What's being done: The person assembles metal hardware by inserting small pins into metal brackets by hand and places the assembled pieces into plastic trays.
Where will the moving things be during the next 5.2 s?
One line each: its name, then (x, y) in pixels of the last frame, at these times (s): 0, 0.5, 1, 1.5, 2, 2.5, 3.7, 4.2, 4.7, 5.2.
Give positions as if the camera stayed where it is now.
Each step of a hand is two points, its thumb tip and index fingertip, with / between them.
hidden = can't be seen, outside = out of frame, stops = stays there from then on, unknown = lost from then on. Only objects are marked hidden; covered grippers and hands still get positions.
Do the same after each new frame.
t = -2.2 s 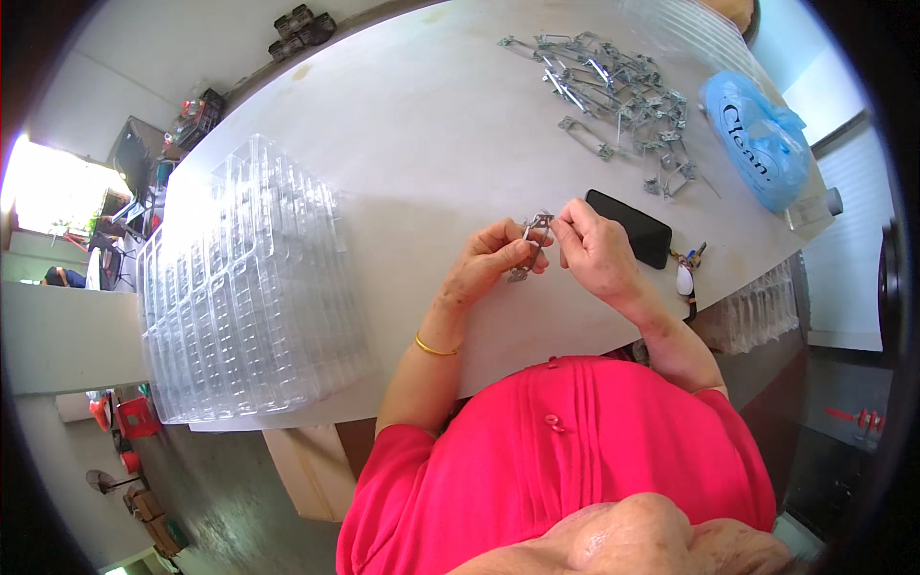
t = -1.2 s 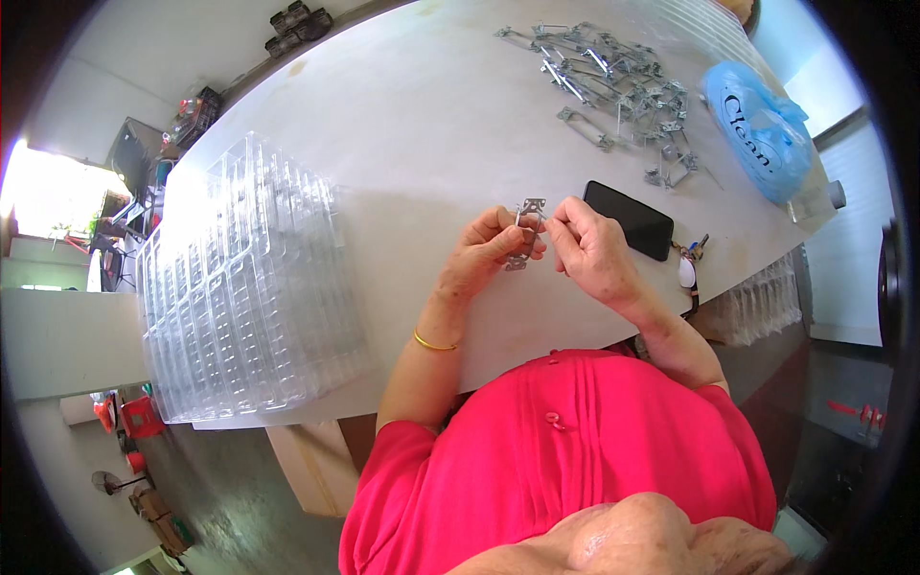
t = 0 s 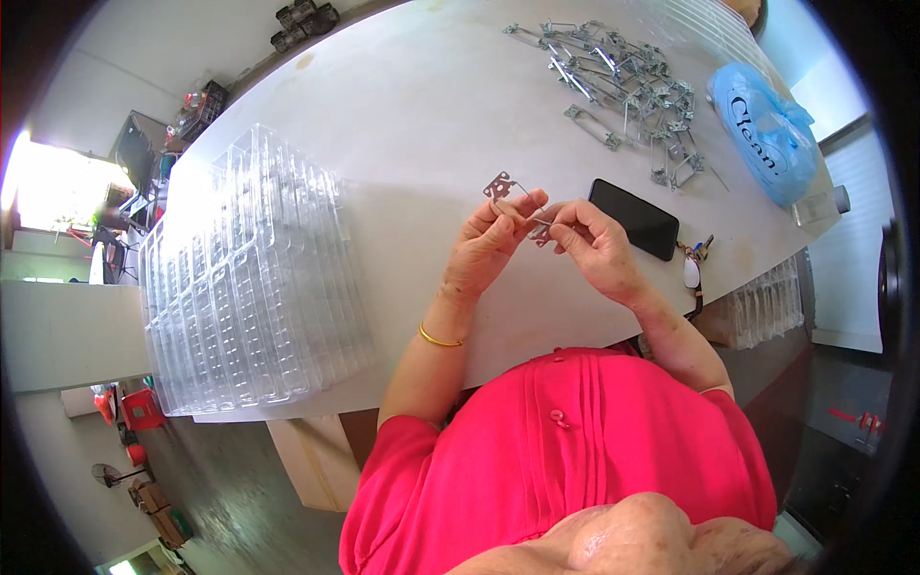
silver metal bracket: (520, 210) (536, 225) (541, 267) (539, 243) (542, 243) (547, 250) (541, 241) (545, 247) (548, 252) (558, 284)
thin metal pin tool: (546, 223) (603, 234) (560, 262) (578, 219) (571, 224) (565, 228) (572, 223) (573, 224) (571, 225) (588, 248)
left hand: (503, 218)/(518, 225) (489, 217)/(550, 220) (534, 243)/(531, 268) (527, 231)/(526, 253) (534, 239)/(530, 244) (548, 256)/(542, 247) (533, 243)/(531, 236) unknown
right hand: (556, 230)/(556, 233) (585, 232)/(592, 229) (578, 268)/(586, 259) (588, 229)/(595, 228) (581, 232)/(586, 233) (575, 234)/(579, 232) (579, 231)/(580, 238) (580, 231)/(580, 225) (579, 225)/(568, 231) (575, 221)/(579, 232)

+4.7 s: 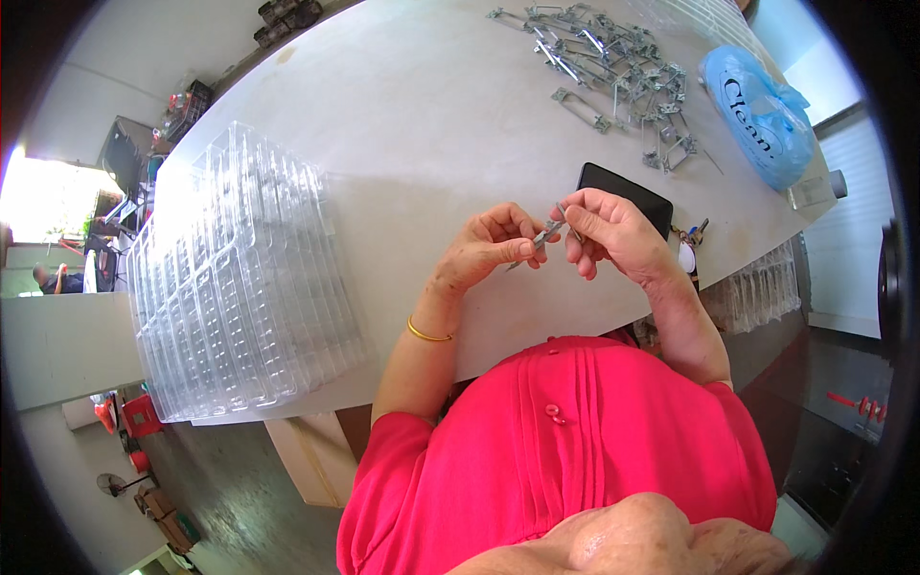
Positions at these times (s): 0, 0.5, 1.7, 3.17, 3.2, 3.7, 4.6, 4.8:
silver metal bracket: (539, 240) (550, 272) (550, 227) (330, 313) (268, 311) (131, 282) hidden hidden
thin metal pin tool: (562, 211) (580, 235) (578, 227) (565, 254) (566, 253) (566, 244) stops
left hand: (532, 246)/(529, 240) (541, 273)/(538, 266) (547, 239)/(540, 242) (298, 347)/(290, 348) (241, 353)/(235, 354) (113, 278)/(110, 283) (153, 289)/(150, 288) (142, 274)/(134, 272)
right hand: (570, 211)/(559, 217) (566, 207)/(570, 218) (586, 235)/(600, 237) (576, 256)/(583, 262) (578, 255)/(585, 261) (578, 244)/(586, 254) stops

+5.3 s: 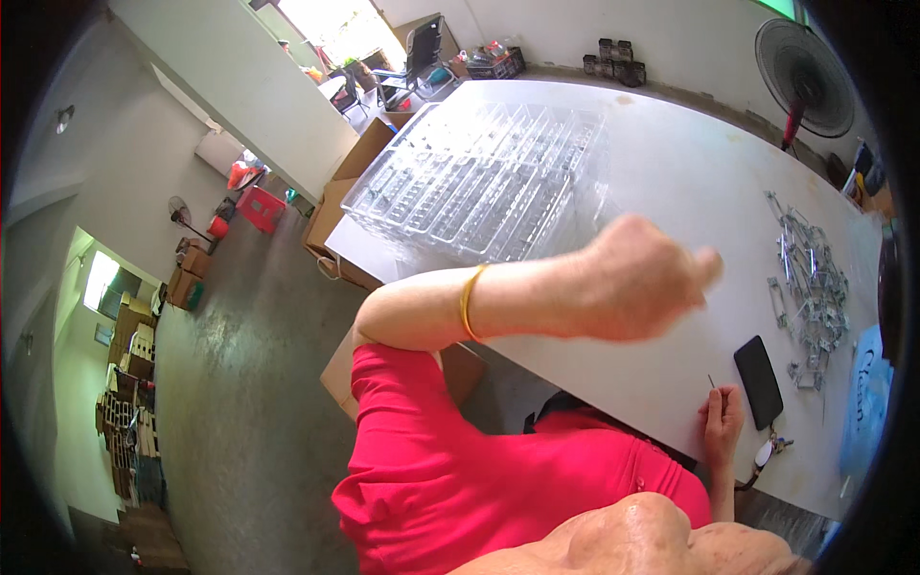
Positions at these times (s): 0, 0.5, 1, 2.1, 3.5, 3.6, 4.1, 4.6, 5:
thin metal pin tool: (712, 382) (711, 377) (714, 384) hidden (727, 374) (725, 375) (717, 379) (709, 384) (680, 424)
left hand: (692, 302)/(673, 279) (555, 507)/(615, 467) (554, 527)/(623, 537) (605, 402)/(633, 366) (482, 524)/(491, 557) (484, 514)/(491, 525) (488, 500)/(495, 495) (671, 438)/(673, 431) (761, 281)/(757, 273)
right hand: (717, 391)/(714, 399) (716, 387)/(713, 393) (716, 393)/(715, 397) (720, 400)/(717, 408) (730, 384)/(727, 389) (733, 385)/(731, 390) (744, 390)/(740, 394) (712, 395)/(710, 397) (689, 434)/(691, 429)

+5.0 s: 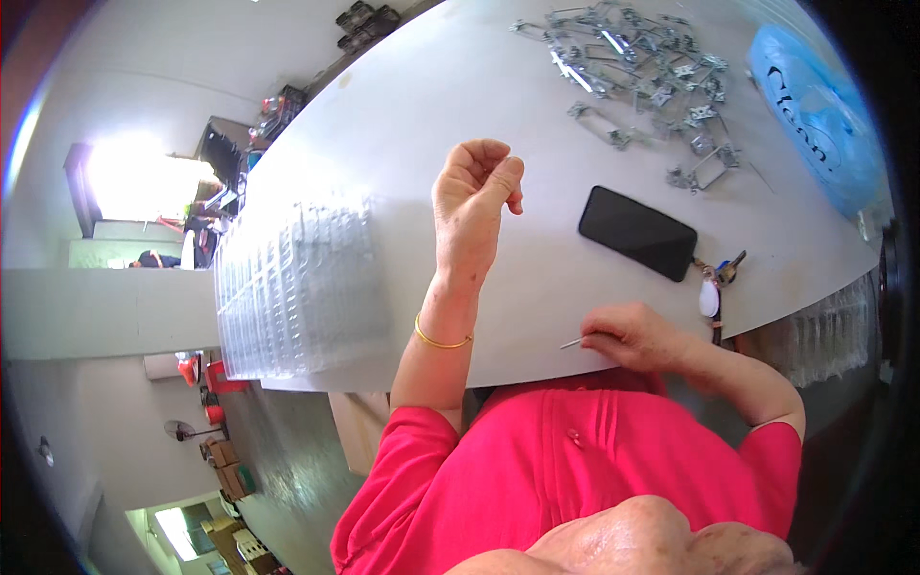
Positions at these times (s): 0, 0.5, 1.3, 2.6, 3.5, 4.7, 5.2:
thin metal pin tool: (572, 344) (575, 345) (578, 312) (553, 215) (548, 222) (559, 233) (549, 231)
silver metal bracket: (598, 125) (599, 125) (550, 138) (531, 242) (536, 244) (506, 226) (519, 241)
left hand: (512, 158)/(506, 150) (568, 121)/(569, 112) (537, 140)/(548, 138) (504, 239)/(518, 248) (525, 261)/(526, 267) (485, 238)/(486, 248) (497, 248)/(500, 257)
right hand: (590, 346)/(591, 337) (593, 352)/(597, 341) (590, 324)/(595, 322) (559, 225)/(566, 227) (562, 230)/(568, 236) (561, 254)/(564, 202) (552, 247)/(554, 208)

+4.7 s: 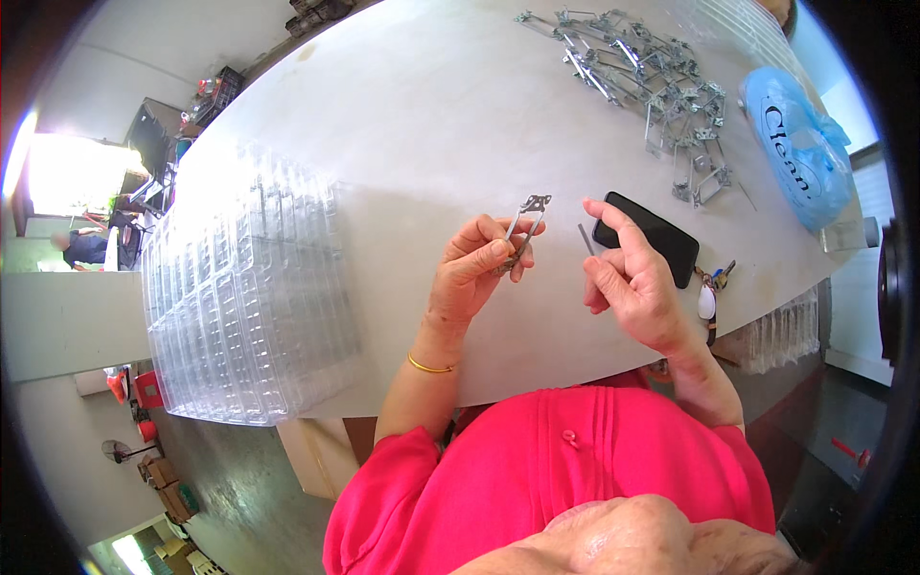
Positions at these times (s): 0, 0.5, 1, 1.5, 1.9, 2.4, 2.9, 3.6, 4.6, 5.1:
silver metal bracket: (523, 230) (537, 247) (552, 267) (541, 248) (543, 252) (546, 254) (548, 259) (546, 254) (529, 254) (512, 257)
left hand: (499, 243)/(498, 255) (513, 255)/(513, 264) (533, 279)/(527, 287) (515, 256)/(517, 266) (520, 261)/(518, 274) (526, 263)/(523, 273) (527, 264)/(524, 274) (518, 251)/(521, 261) (496, 245)/(525, 211) (480, 218)/(529, 220)
right hand: (593, 264)/(591, 208) (586, 257)/(579, 214) (589, 253)/(574, 222) (589, 261)/(573, 226) (594, 262)/(579, 226) (588, 271)/(580, 219) (592, 270)/(581, 220) (603, 243)/(598, 232) (585, 245)/(573, 237) (594, 242)/(587, 214)

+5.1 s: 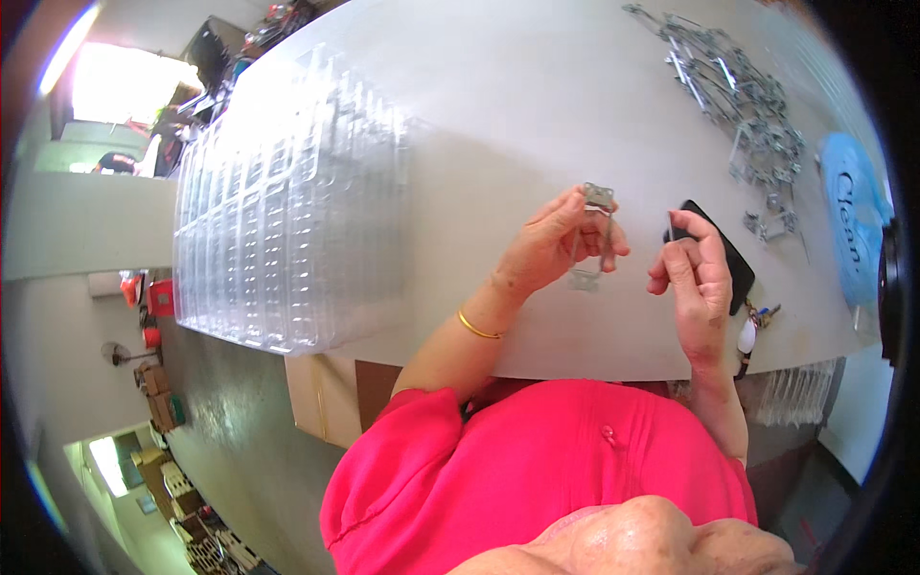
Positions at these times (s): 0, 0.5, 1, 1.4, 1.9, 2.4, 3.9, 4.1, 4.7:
thin metal pin tool: (671, 230) (634, 231) (635, 243) (642, 250) (647, 256) (651, 269) (642, 250) (636, 249) (639, 259)
silver metal bracket: (592, 236) (592, 250) (594, 255) (613, 253) (620, 262) (628, 289) (598, 271) (607, 282) (606, 274)
left hand: (571, 188)/(618, 205) (586, 208)/(617, 224) (608, 230)/(617, 234) (634, 260)/(631, 254) (638, 277)/(637, 263) (628, 311)/(633, 297) (604, 234)/(621, 248) (616, 258)/(627, 263) (615, 245)/(625, 253)
right hand: (676, 246)/(674, 216) (644, 247)/(637, 228) (647, 257)/(644, 227) (652, 265)/(645, 231) (652, 264)/(643, 259) (653, 271)/(658, 281) (647, 265)/(659, 273) (644, 266)/(657, 275) (646, 275)/(657, 286)

